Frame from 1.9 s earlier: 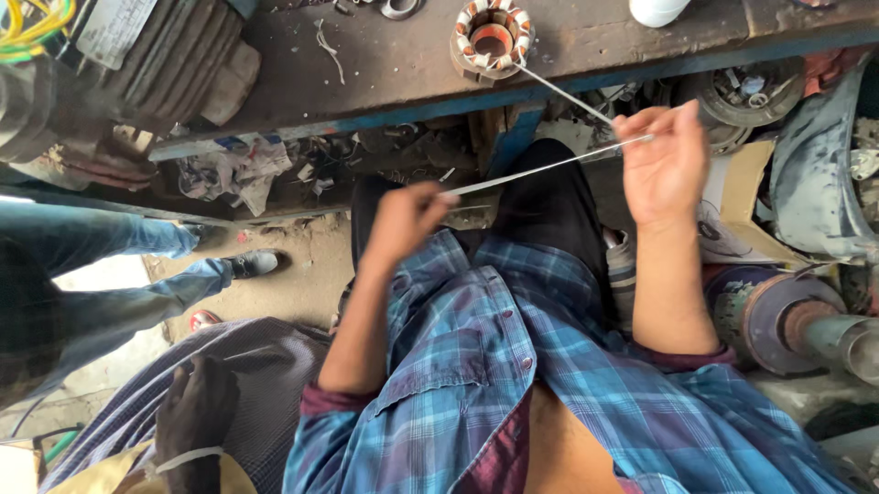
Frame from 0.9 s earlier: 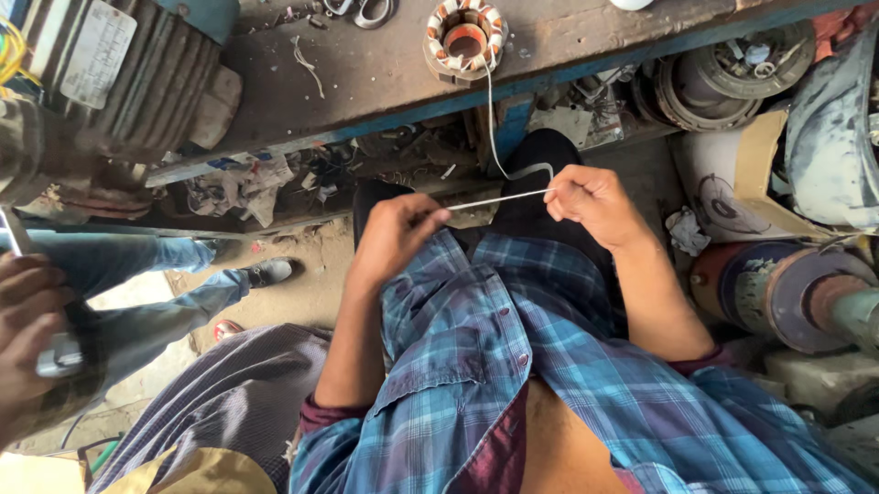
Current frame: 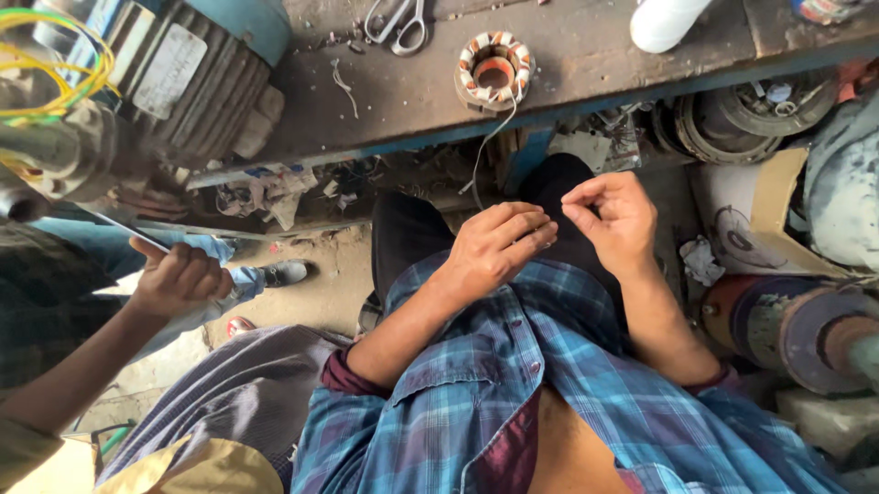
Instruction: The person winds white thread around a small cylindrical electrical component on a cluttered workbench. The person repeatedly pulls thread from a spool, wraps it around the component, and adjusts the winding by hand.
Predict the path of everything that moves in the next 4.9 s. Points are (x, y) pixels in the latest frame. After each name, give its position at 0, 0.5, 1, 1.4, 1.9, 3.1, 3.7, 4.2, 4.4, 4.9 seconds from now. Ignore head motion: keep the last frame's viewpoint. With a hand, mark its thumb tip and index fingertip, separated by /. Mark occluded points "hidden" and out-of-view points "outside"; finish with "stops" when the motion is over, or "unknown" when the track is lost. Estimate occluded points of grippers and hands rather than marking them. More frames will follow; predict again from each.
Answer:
length of white thread: (474, 178) (486, 123) (588, 163) (570, 221) (551, 173) (509, 136) (499, 101) (494, 101) (493, 105) (493, 131)
thin copper wire needle: hidden hidden (602, 90) (551, 36) (573, 56) hidden (534, 106) (518, 106) hidden hidden
left hand: (545, 243)/(555, 224) (523, 173)/(537, 141) (533, 114)/(479, 19) (515, 111)/(492, 37) (506, 118)/(506, 83) (504, 110)/(506, 74) stops
right hand: (563, 208)/(575, 189) (543, 198)/(531, 198) (636, 102)/(645, 100) (580, 43)/(589, 38) (561, 53)/(567, 50) (510, 50)/(504, 41) (533, 115)/(544, 104) (515, 112)/(518, 114) (534, 106)/(535, 109) (489, 160)/(488, 154)

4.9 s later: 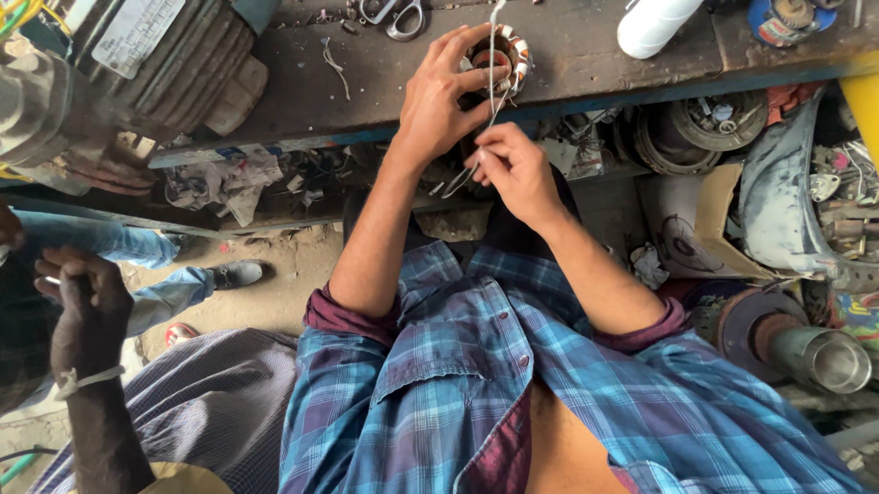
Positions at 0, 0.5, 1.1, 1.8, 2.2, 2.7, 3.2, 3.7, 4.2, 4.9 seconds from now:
length of white thread: (488, 123) (501, 98) (496, 123) (500, 113) (498, 110) (495, 98) (505, 97) (549, 127) (580, 166) (529, 133)
thin copper wire needle: hidden hidden (548, 138) (559, 145) (555, 163) (556, 175) (553, 170) (636, 214) (725, 285) hidden
left hand: (496, 106)/(506, 73) (498, 109)/(507, 72) (499, 70)/(492, 48) (495, 61)/(504, 42) (495, 90)/(504, 76) (490, 92)/(502, 76) (511, 64)/(507, 58) (501, 77)/(505, 67) (502, 79)/(502, 69) (510, 50)/(508, 40)
right hand: (481, 152)/(481, 146) (517, 100)/(519, 103) (563, 150)/(561, 162) (594, 176)/(589, 181) (588, 185)/(583, 190) (588, 190)/(583, 194) (585, 192)/(581, 197) (670, 231)/(665, 230) (709, 270)/(708, 280) (558, 165)/(535, 169)

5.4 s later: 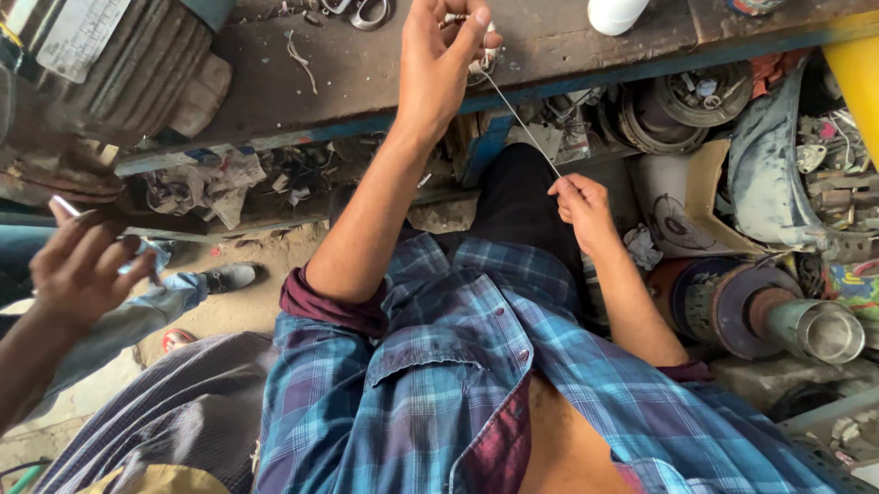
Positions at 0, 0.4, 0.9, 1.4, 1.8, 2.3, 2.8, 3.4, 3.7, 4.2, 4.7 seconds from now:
small motor stator with copper windings: (467, 47) (462, 47) (462, 43) (460, 42) (465, 48) (460, 47) (447, 56) (448, 47) (447, 45) (449, 51) (448, 53)
length of white thread: (522, 123) (520, 129) (535, 135) (574, 129) (533, 147) (522, 158) (498, 169) (503, 160) (502, 155) (499, 158) (459, 135)
left hand: (482, 14)/(476, 10) (476, 20)/(462, 12) (478, 74)/(472, 44) (473, 90)/(470, 44) (477, 93)/(479, 55) (463, 100)/(463, 44) (463, 84)/(454, 67) (463, 78)/(455, 63) (459, 70)/(449, 68) (460, 79)/(448, 65) (503, 190)/(500, 160)
right hand: (561, 182)/(554, 196) (558, 188)/(555, 203) (580, 190)/(575, 202) (735, 183)/(718, 207) (626, 195)/(633, 218) (614, 201)/(619, 222) (555, 220)/(568, 234) (562, 195)/(568, 211) (561, 194)/(566, 207) (556, 191)/(556, 205) (518, 190)/(511, 196)

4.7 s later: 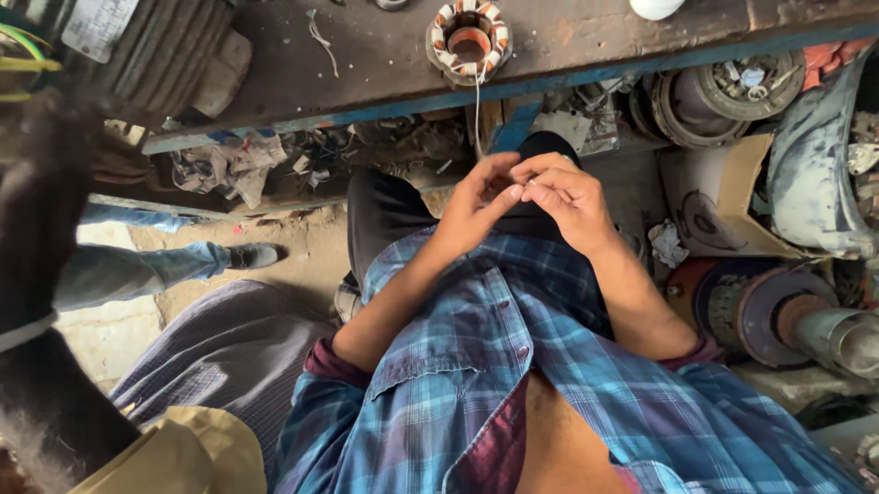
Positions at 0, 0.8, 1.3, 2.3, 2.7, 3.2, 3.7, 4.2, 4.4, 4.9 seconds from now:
length of white thread: (478, 130) (491, 129) (481, 140) (456, 138) (472, 93) (466, 142) (427, 140) (444, 145) (421, 157) (525, 196)
thin copper wire needle: hidden hidden hidden hidden hidden hidden (534, 138) (531, 145) (539, 161) (589, 96)
left hand: (520, 191)/(519, 158) (522, 212)/(525, 167) (517, 204)/(519, 192) (381, 121)/(386, 131) (325, 121)/(301, 108) (495, 189)/(484, 195) (484, 189)/(477, 190) (488, 207)/(479, 206) (501, 229)/(489, 218) (440, 38)/(411, 9)
right hand: (537, 192)/(528, 197) (531, 196)/(528, 192) (522, 204)/(516, 197) (581, 184)/(580, 183) (633, 153)/(624, 154) (520, 191)/(514, 184) (559, 134)/(556, 115) (563, 126)/(569, 112) (560, 125)/(570, 122) (569, 87)/(577, 80)

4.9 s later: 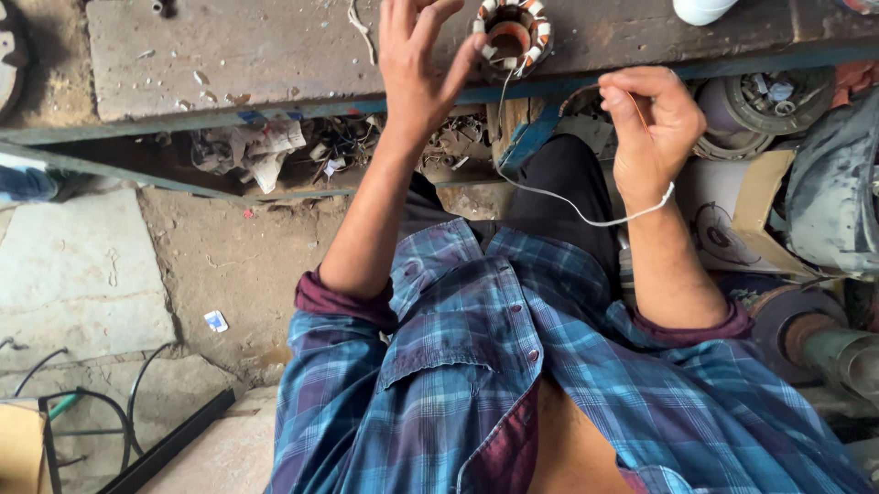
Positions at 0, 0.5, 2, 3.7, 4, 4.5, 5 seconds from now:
small motor stator with copper windings: (510, 38) (503, 31) (506, 11) hidden hidden hidden (519, 26)
length of white thread: (556, 198) (516, 167) (495, 108) (533, 105) (585, 138) (595, 148) (595, 153)
thin copper wire needle: (629, 100) (571, 17) hidden (625, 197) (687, 239) (687, 259) hidden
left hand: (482, 36)/(455, 5) (510, 75)/outside (519, 23)/(516, 12) unknown
right hand: (609, 89)/(618, 84) (560, 7)/(563, 4) (525, 57)/(527, 44) (662, 191)/(660, 192) (731, 228)/(730, 233) (714, 229)/(719, 232) (732, 285)/(738, 286)

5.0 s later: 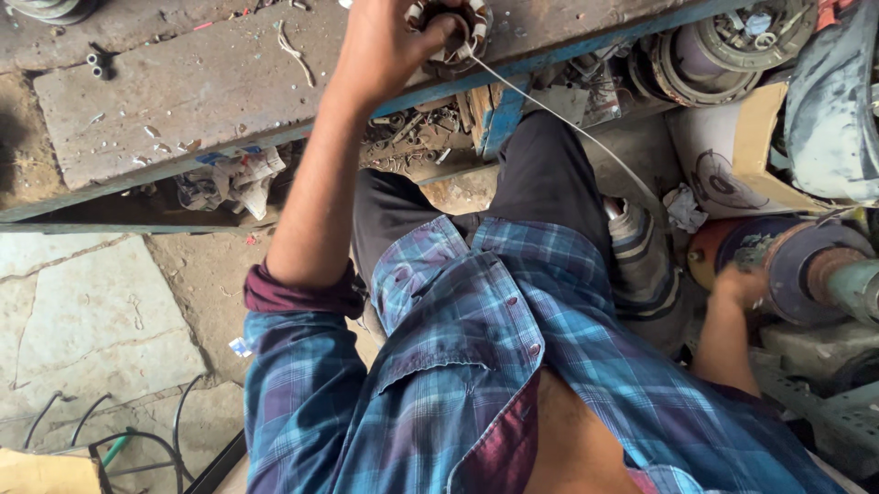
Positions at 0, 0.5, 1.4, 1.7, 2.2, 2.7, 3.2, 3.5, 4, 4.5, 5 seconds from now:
small motor stator with copper windings: (450, 33) (449, 24) (453, 26) (449, 30) (443, 35) (446, 28) (435, 39) stops
length of white thread: (577, 129) (509, 100) (514, 89) (491, 100) (477, 111) (488, 110) (486, 120) (480, 117) (472, 110) (489, 155) (488, 161)
left hand: (450, 21)/outside (473, 50)/(465, 34) (474, 66)/(465, 29) (464, 75)/(459, 46) (463, 44)/(452, 39) (464, 61)/(458, 45) (462, 97)/(453, 63) (442, 81)/(393, 23) (510, 171)/(502, 135) (441, 151)/(431, 134) (447, 161)/(437, 174)
right hand: (741, 243)/(749, 243) (516, 132)/(524, 111) (608, 121)/(596, 163) (565, 116)/(569, 157) (529, 139)/(529, 177) (539, 132)/(537, 167) (543, 146)/(539, 177) (532, 151)/(527, 180) (531, 150)/(521, 171) (579, 155)/(579, 169) (574, 180)/(572, 179)

